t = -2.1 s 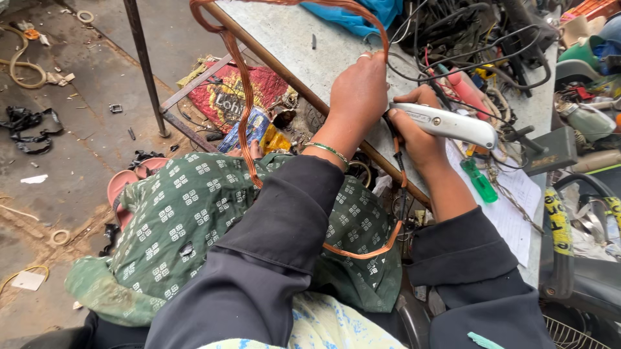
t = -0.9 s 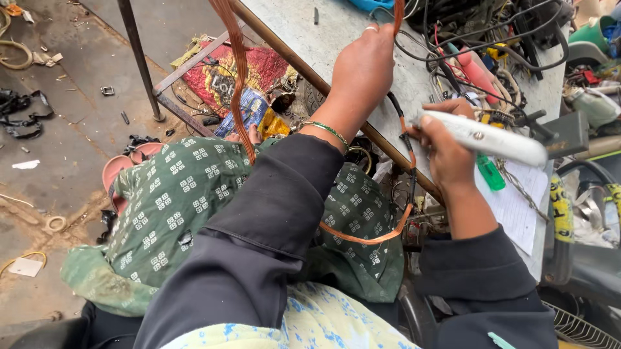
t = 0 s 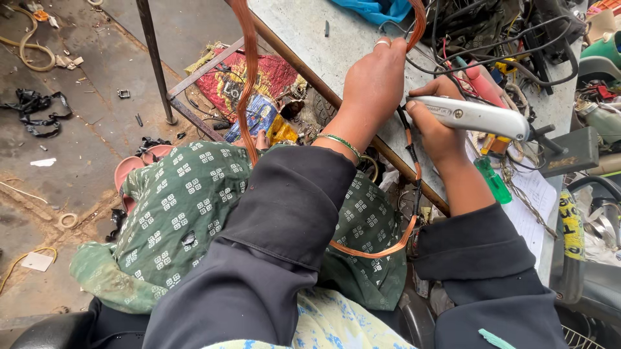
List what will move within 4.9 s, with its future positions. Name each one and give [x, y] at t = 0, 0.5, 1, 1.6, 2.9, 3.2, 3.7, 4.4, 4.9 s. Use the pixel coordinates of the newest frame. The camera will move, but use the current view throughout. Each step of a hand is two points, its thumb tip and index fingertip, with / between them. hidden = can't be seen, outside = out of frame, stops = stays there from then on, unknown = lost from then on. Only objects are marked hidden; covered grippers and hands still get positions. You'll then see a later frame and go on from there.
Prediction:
copper wire loop with black tape: [415, 35] [416, 39] [419, 38] [404, 35] [407, 37] [406, 38] [402, 36] [333, 40] [263, 155]
silver utility knife: [469, 116] [468, 125] [466, 130] [498, 147] [478, 121] [475, 128] [479, 135] [485, 161] [485, 161]
left hand: [391, 68]/[394, 51] [392, 68]/[395, 53] [394, 66]/[399, 50] [398, 73]/[396, 50] [396, 73]/[393, 52] [395, 73]/[394, 51] [394, 73]/[391, 52] [384, 52]/[372, 50] [342, 154]/[327, 144]
right hand: [410, 104]/[416, 98] [412, 112]/[418, 103] [416, 114]/[423, 105] [442, 128]/[443, 119] [411, 107]/[416, 101] [410, 111]/[415, 104] [412, 124]/[414, 120] [462, 113]/[453, 88] [340, 211]/[364, 190]

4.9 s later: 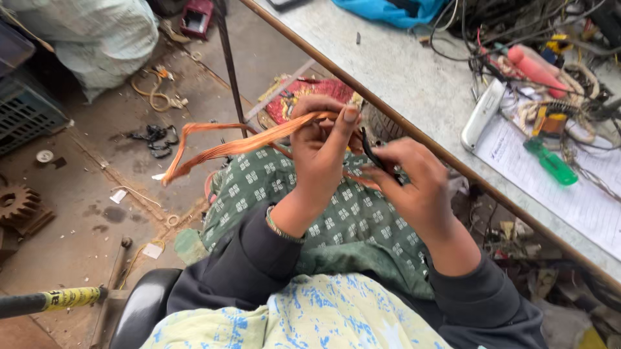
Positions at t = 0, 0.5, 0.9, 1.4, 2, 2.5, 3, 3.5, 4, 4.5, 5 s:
copper wire loop with black tape: [296, 124] [289, 160] [292, 162] [300, 175] [314, 204] [310, 223] [282, 283] [287, 236] [294, 208] [305, 184] [300, 193]
left hand: [348, 113]/[340, 111] [364, 194]/[343, 146] [353, 189]/[354, 176] [360, 210]/[358, 196] [374, 232]/[380, 212] [372, 224]/[373, 212] [370, 267]/[376, 258] [359, 256]/[368, 243] [373, 233]/[372, 228] [354, 208]/[356, 197] [358, 201]/[360, 180]
right hand: [363, 172]/[378, 149] [391, 190]/[384, 192] [395, 219]/[377, 204] [389, 215]/[385, 209] [407, 242]/[413, 239] [401, 205]/[396, 212] [350, 225]/[341, 223] [376, 263]/[367, 263] [397, 238]/[394, 231] [398, 216]/[391, 211] [404, 229]/[393, 222]

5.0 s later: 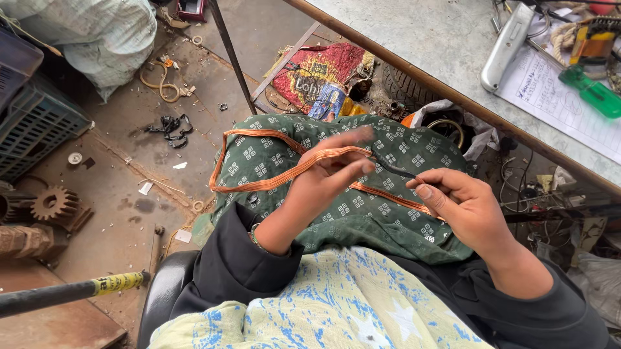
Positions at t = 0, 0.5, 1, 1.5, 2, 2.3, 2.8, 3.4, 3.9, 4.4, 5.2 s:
copper wire loop with black tape: [306, 165] [302, 170] [296, 185] [299, 209] [284, 178] [286, 171] [296, 163] [265, 242] [251, 255] [236, 255] [235, 248]
left hand: [368, 165]/[370, 143] [367, 167]/[359, 157] [364, 175]/[394, 161] [365, 199]/[411, 182] [313, 146]/[317, 205] [312, 147]/[313, 205] [340, 144]/[348, 186] [419, 274]/[386, 239] [345, 315]/[329, 300] [330, 312]/[318, 298] [344, 285]/[322, 274]
right hand: [424, 190]/[412, 184] [425, 191]/[415, 184] [421, 219]/[411, 201] [390, 231]/[381, 220] [395, 234]/[396, 242] [393, 245]/[417, 254] [372, 237]/[368, 227] [396, 267]/[404, 256] [369, 312]/[399, 296] [379, 314]/[393, 308] [362, 296]/[351, 249]

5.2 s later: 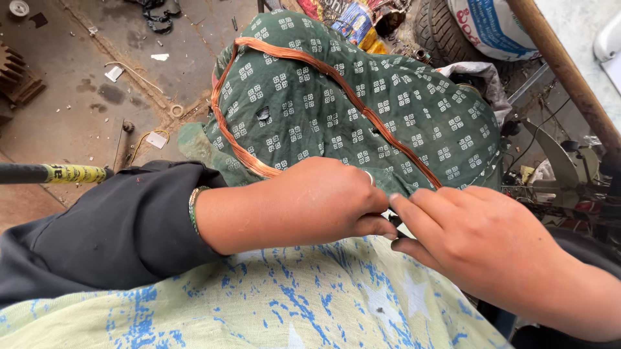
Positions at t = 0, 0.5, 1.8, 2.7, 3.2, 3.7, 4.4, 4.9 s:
copper wire loop with black tape: [262, 170] [268, 179] [263, 183] [273, 130] [276, 144] [288, 155] [237, 96] [386, 132]
left hand: [388, 237]/[357, 219] [362, 243]/[355, 226] [360, 276]/[386, 255] [371, 199]/[389, 188] [382, 213]/[389, 205] [362, 243]/[361, 231] [279, 152]/[285, 143] [377, 139]/[370, 134]
right hand: [399, 251]/[400, 200] [393, 253]/[420, 242] [423, 301]/[445, 277] [492, 222]/[501, 180] [421, 243]/[422, 195] [405, 267]/[439, 248] [476, 249]/[478, 238] [483, 170]/[499, 160]

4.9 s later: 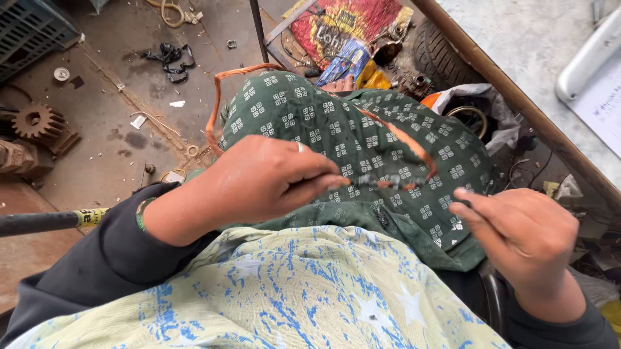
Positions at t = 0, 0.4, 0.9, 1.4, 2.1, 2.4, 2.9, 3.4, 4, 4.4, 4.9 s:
copper wire loop with black tape: [344, 181] [353, 198] [402, 231] [406, 187] [392, 248] [360, 226] [385, 288] [392, 194] [410, 233] [376, 157] outside
left hand: [335, 189]/[331, 183] [346, 200]/[337, 195] [392, 237]/[395, 224] [395, 192]/[402, 202] [382, 251]/[382, 237] [400, 303]/[448, 254] [367, 347]/[354, 316] [354, 236]/[363, 214] [402, 282]/[439, 196] [400, 176]/[418, 134] [551, 49]/[560, 50]
right hand: [455, 209]/[469, 199] [428, 218]/[435, 180] [482, 274]/[466, 264] [525, 189]/[504, 189] [444, 306]/[430, 272] [450, 314]/[445, 291] outside/[427, 346] [530, 251]/[545, 245] [435, 235]/[427, 202] [489, 226]/[524, 181] [477, 205]/[480, 171]

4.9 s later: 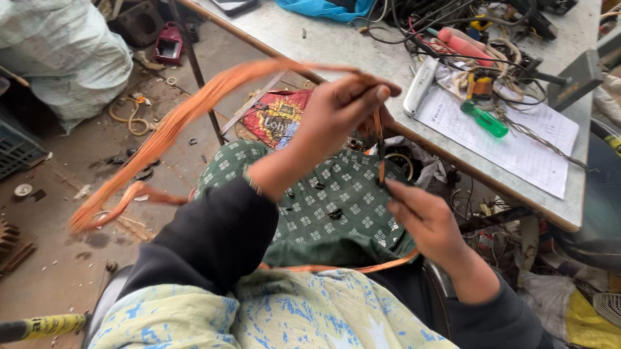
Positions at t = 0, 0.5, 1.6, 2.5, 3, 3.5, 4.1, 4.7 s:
copper wire loop with black tape: [335, 69] [359, 39] [371, 34] [376, 37] [378, 34] [380, 35] stops
silver utility knife: [420, 85] [420, 85] [451, 84] [426, 89] [422, 85] [428, 87] [419, 103] [432, 118]
left hand: [382, 94]/[392, 94] [384, 65]/[383, 75] [392, 66]/[389, 56] [390, 65]/[386, 53] [390, 63]/[387, 54] [389, 61]/[388, 55] [389, 62]/[388, 58] [392, 65]/[391, 60]
right hand: [393, 209]/[389, 184] [434, 121]/[434, 103] [452, 90]/[467, 84] [401, 96]/[411, 77] [397, 92]/[403, 71] [403, 93]/[403, 76] [399, 103]/[403, 80] [411, 120]/[415, 102]

